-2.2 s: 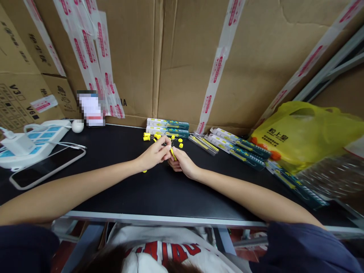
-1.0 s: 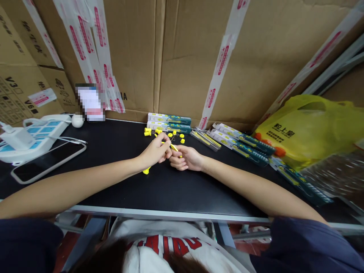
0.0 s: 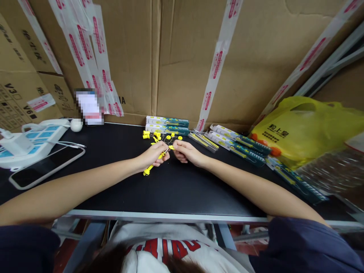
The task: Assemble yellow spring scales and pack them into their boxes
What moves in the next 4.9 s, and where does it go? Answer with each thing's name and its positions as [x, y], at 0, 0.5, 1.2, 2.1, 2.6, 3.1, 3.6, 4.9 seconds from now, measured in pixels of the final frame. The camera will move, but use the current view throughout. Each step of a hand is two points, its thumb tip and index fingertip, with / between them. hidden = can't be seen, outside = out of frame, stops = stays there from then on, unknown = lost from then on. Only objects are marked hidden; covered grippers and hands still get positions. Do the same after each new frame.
yellow scale rod with spring: [156, 162] [156, 161] [158, 165] [158, 158] [159, 163] [159, 162] [163, 158] [182, 139]
yellow slotted adjuster stem: [172, 147] [177, 145] [177, 146] [176, 141] [177, 146] [177, 143] [178, 142] [203, 120]
clear plastic scale tube: hidden hidden [198, 140] [200, 138] [195, 128] [187, 130] [183, 137] [210, 114]
left hand: [169, 146]/[167, 149] [170, 145]/[170, 152] [175, 152]/[173, 155] [170, 147]/[168, 149] [173, 151]/[169, 153] [174, 149]/[171, 151] [167, 154]/[170, 145] [175, 152]/[175, 146]
right hand: [172, 146]/[177, 150] [177, 146]/[178, 148] [181, 145]/[174, 138] [195, 135]/[200, 140] [192, 128]/[194, 127] [185, 132]/[189, 130] [182, 135]/[182, 132] [189, 129]/[188, 128]

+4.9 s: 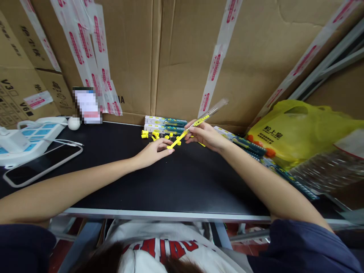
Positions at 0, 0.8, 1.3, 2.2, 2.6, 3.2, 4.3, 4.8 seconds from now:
clear plastic scale tube: [208, 114] [208, 114] [206, 115] [198, 123] [185, 135] [181, 137] stops
left hand: [173, 151]/[173, 145] [174, 154]/[171, 157] [174, 151]/[170, 157] [174, 149]/[169, 155] [174, 152]/[170, 157] [174, 151]/[171, 156] [174, 152]/[173, 158] [175, 151]/[171, 152]
right hand: [187, 129]/[186, 128] [190, 127]/[189, 126] [189, 128]/[191, 126] [186, 137]/[185, 132] [176, 146]/[176, 142] [175, 143]/[174, 142] [174, 145]/[174, 145] [174, 143]/[173, 145]

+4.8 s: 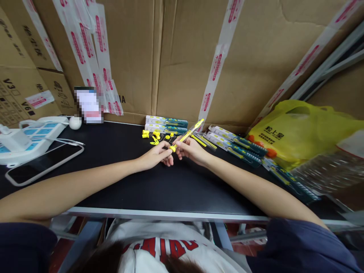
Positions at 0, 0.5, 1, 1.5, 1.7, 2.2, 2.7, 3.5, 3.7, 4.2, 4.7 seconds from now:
yellow scale rod with spring: [182, 140] [178, 144] [156, 124] [155, 125] [155, 126] [155, 137] [155, 138] stops
yellow slotted adjuster stem: [198, 124] [203, 141] [177, 117] [178, 120] [179, 123] [177, 141] stops
clear plastic scale tube: [184, 137] [183, 144] [160, 123] [158, 124] [158, 125] [159, 137] [159, 139] stops
left hand: [176, 151]/[172, 152] [171, 140]/[166, 149] [150, 124]/[150, 129] [148, 123]/[150, 129] [148, 123]/[149, 130] [148, 133]/[147, 139] [148, 134]/[147, 139] [149, 135]/[147, 140] stops
right hand: [175, 143]/[174, 145] [171, 153]/[171, 147] [178, 139]/[175, 138] [162, 135]/[163, 135] [170, 133]/[171, 132] [185, 143]/[187, 140] [185, 143]/[187, 142] stops

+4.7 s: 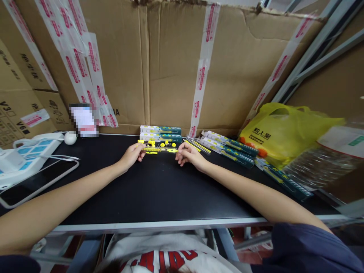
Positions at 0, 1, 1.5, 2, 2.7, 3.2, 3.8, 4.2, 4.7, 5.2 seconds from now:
yellow scale rod with spring: [151, 149] [150, 156] [151, 160] [152, 161] [154, 163] [152, 160] [150, 154] stops
yellow slotted adjuster stem: [172, 151] [173, 153] [177, 158] [178, 160] [178, 162] [178, 158] [173, 150] stops
clear plastic scale tube: [155, 149] [160, 154] [164, 159] [164, 160] [165, 162] [164, 159] [162, 151] stops
yellow end cap: hidden hidden hidden hidden [153, 141] [154, 140] [182, 148] [181, 150] stops
left hand: [146, 146]/[144, 151] [155, 160]/[156, 155] [156, 162]/[156, 162] [157, 164]/[158, 164] [157, 166]/[159, 165] [157, 162]/[158, 162] [153, 157]/[152, 154] stops
right hand: [177, 150]/[180, 151] [178, 150]/[182, 151] [183, 136]/[181, 143] [175, 145]/[175, 146] [156, 144]/[155, 142] [155, 142]/[154, 138] [184, 150]/[184, 143] [183, 151]/[182, 145] stops

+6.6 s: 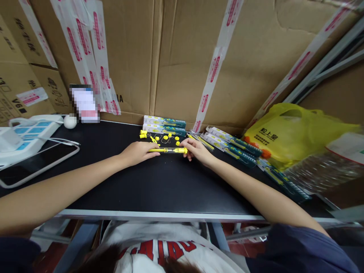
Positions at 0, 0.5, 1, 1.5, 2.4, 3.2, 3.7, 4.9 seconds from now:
yellow scale rod with spring: [157, 150] [157, 150] [154, 148] [156, 144] [154, 144] [151, 140] [145, 134] [150, 139]
yellow slotted adjuster stem: [179, 151] [178, 150] [176, 152] [175, 152] [179, 150] [176, 144] [172, 132] [176, 141]
clear plastic scale tube: [168, 150] [168, 150] [166, 150] [165, 148] [168, 147] [165, 142] [161, 133] [165, 140]
yellow end cap: [185, 151] [184, 151] [182, 153] [180, 154] [185, 152] [181, 145] [178, 132] [183, 141]
left hand: [159, 154]/[158, 150] [159, 153]/[159, 148] [161, 152]/[159, 141] [153, 136]/[153, 133] [160, 149]/[157, 144] [158, 144]/[155, 140] [153, 136]/[148, 132] [157, 142]/[153, 139]
right hand: [181, 143]/[181, 147] [181, 143]/[180, 148] [180, 144]/[179, 149] [178, 146]/[177, 151] [182, 142]/[178, 148] [183, 142]/[183, 143] [174, 134]/[175, 133] [185, 144]/[187, 140]

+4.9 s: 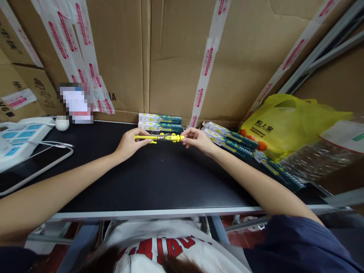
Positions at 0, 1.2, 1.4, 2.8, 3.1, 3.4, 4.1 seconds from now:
right hand: [181, 140]/[183, 137] [181, 137]/[182, 136] [179, 139]/[183, 138] [181, 135]/[183, 141] [180, 135]/[183, 145] [180, 137]/[184, 142] [177, 149]/[179, 141]

